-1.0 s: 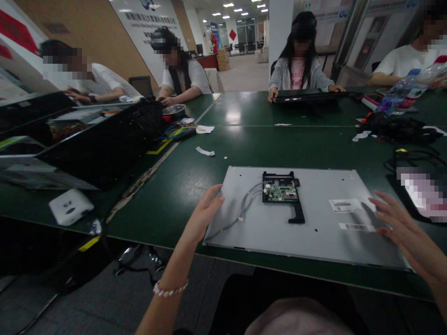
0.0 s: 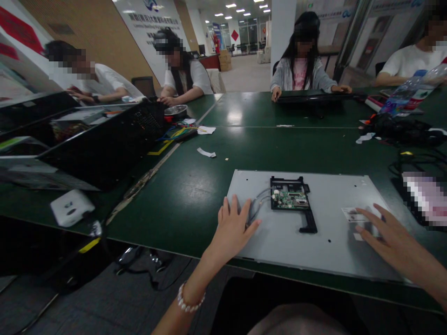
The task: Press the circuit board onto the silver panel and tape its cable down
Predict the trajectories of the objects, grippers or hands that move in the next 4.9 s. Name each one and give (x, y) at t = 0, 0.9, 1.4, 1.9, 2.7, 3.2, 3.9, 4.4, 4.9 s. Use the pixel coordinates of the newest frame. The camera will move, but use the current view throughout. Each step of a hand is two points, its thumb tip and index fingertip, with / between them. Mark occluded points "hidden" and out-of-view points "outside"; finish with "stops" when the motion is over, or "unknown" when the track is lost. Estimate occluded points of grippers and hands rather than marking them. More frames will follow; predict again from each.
short white tape piece: (212, 154) (212, 154) (212, 154) (212, 154) (211, 154) hidden hidden (216, 172) (238, 170)
left hand: (257, 221)/(250, 202) (256, 221)/(247, 198) (255, 220)/(247, 198) (257, 223)/(247, 198) (212, 157)/(212, 151) (212, 155)/(212, 158) (218, 168)/(222, 168) (220, 171)/(224, 170) (238, 168)/(242, 169)
right hand: (358, 231)/(356, 213) (297, 207)/(294, 169) (304, 210)/(300, 171) (306, 214)/(305, 176) (311, 192)/(309, 176) stops

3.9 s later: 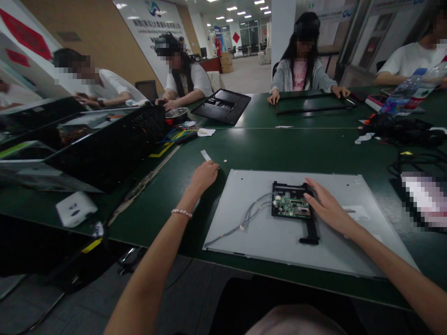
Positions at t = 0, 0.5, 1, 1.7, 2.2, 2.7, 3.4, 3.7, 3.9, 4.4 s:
short white tape piece: hidden (214, 174) (235, 172) (261, 177) (281, 180) stops
long white tape strip: (205, 155) (205, 155) (205, 155) (205, 155) (205, 155) (208, 158) (214, 158) (227, 177) (246, 204) (253, 211)
left hand: (217, 170)/(220, 170) (218, 173)/(222, 172) (235, 170)/(240, 171) (280, 185)/(283, 186) (279, 178)/(281, 172) (209, 161)/(209, 155) (212, 158)/(214, 159) (230, 184)/(235, 186) (247, 212)/(252, 212) (264, 226)/(266, 222)

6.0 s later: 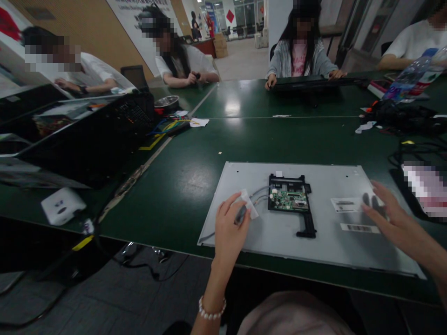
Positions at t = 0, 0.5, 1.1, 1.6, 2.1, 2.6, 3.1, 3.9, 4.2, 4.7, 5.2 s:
silver metal panel: (302, 210) (302, 211) (285, 211) (272, 209) (260, 206) (243, 201) (228, 197) (206, 191) (202, 189) stops
green circuit board in black bracket: (288, 197) (288, 198) (273, 198) (260, 195) (249, 192) (233, 189) (221, 185) (201, 179) (198, 179) (198, 178) (194, 172)
short white tape piece: (279, 174) (279, 174) (266, 174) (256, 173) (247, 171) (232, 169) (222, 166) (205, 162) (202, 162) (201, 161) hidden
long white tape strip: (249, 204) (249, 204) (228, 206) (218, 204) (207, 202) (192, 197) (181, 191) (163, 186) (160, 185) (154, 182) (154, 182)
left hand: (247, 210)/(249, 206) (217, 215)/(220, 211) (209, 229)/(213, 224) (223, 237)/(224, 227) (230, 239)/(228, 225) (228, 229)/(217, 216) (215, 221)/(202, 211) (199, 211)/(182, 204) (194, 209)/(178, 203) (199, 205)/(188, 199) (205, 184)/(200, 184)
right hand: (363, 207)/(371, 182) (396, 220)/(398, 198) (397, 220)/(388, 197) (370, 220)/(369, 197) (342, 217)/(350, 192) (314, 216)/(324, 188) (288, 216)/(295, 185) (252, 242)/(246, 204) (243, 235)/(241, 207) stops

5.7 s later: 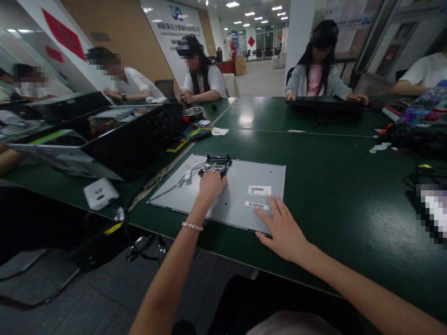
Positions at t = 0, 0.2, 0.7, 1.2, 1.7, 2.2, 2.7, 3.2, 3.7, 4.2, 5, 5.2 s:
silver metal panel: (227, 189) (227, 189) (227, 189) (227, 189) (227, 189) (227, 189) (227, 189) (227, 189) (231, 191) (237, 195) (268, 207) (277, 208)
green circuit board in black bracket: (215, 167) (217, 170) (217, 171) (217, 171) (217, 171) (217, 171) (217, 171) (217, 171) (222, 173) (225, 175) (254, 187) (263, 188)
long white tape strip: (188, 175) (188, 175) (191, 173) (190, 176) (220, 150) stops
left hand: (224, 177)/(219, 177) (225, 181)/(220, 181) (197, 181)/(192, 179) (185, 180)/(187, 183) (213, 153)/(214, 155) (219, 158)/(214, 158) (212, 150)/(210, 153) (186, 163)/(188, 160) unknown
right hand: (258, 234)/(256, 210) (257, 234)/(256, 210) (258, 234)/(256, 211) (258, 235)/(256, 211) (256, 235)/(255, 211) (255, 234)/(254, 210) (257, 234)/(255, 210) (273, 241)/(267, 214) (308, 192)/(302, 187) (322, 196)/(310, 187) (375, 211)/(364, 195) (383, 209)/(373, 197)

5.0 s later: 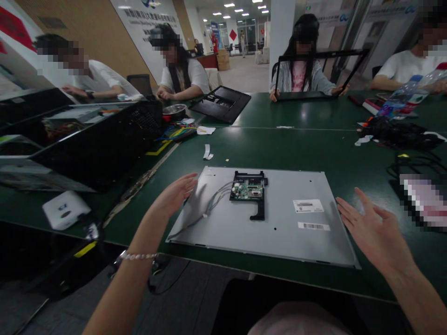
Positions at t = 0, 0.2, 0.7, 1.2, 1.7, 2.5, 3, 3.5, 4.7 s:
silver metal panel: (264, 210) (274, 210) (295, 210) (307, 211) (318, 214) stops
green circuit board in black bracket: (248, 190) (258, 191) (277, 191) (287, 192) (291, 192) (291, 192) (291, 192) (291, 192) (295, 195)
short white tape piece: (208, 156) (208, 156) (208, 156) (208, 156) (208, 156) (210, 155) (261, 164) hidden (219, 166)
left hand: (193, 180)/(198, 177) (204, 183)/(207, 178) (225, 186)/(226, 179) (238, 190)/(236, 179) (221, 173)/(219, 159) (208, 157)/(207, 158) (256, 167)/(256, 168) (277, 168)/(277, 169) (220, 169)/(219, 170)
right hand: (368, 205)/(355, 189) (375, 202)/(364, 191) (391, 202)/(386, 191) (375, 208)/(380, 192) (352, 243)/(351, 218) (343, 255)/(339, 234) (344, 255)/(339, 234) (317, 223)/(306, 203) (309, 205)/(304, 195)

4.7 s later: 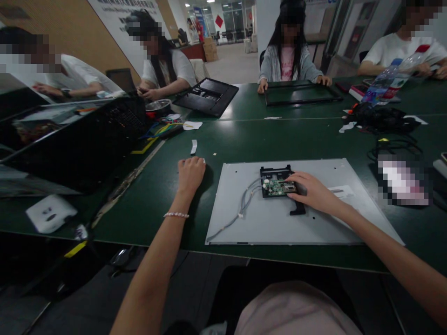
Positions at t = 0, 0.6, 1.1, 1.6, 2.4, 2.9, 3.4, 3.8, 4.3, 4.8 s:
green circuit board in black bracket: (278, 184) (290, 197) stops
short white tape piece: (204, 161) (202, 162) (202, 163) hidden hidden (291, 175) stops
left hand: (205, 164)/(204, 165) (202, 165)/(204, 162) (202, 167)/(204, 164) (217, 163)/(219, 163) (289, 178)/(289, 180) (290, 180)/(290, 182) (211, 151)/(214, 146) (190, 156)/(191, 150) (190, 156)/(194, 150) (194, 152)/(196, 150)
right hand: (291, 193)/(286, 184) (305, 206)/(299, 195) (316, 201)/(308, 189) (314, 202)/(307, 190) (306, 216)/(296, 198) (305, 218)/(296, 200) (311, 208)/(306, 187) (312, 205)/(305, 188) stops

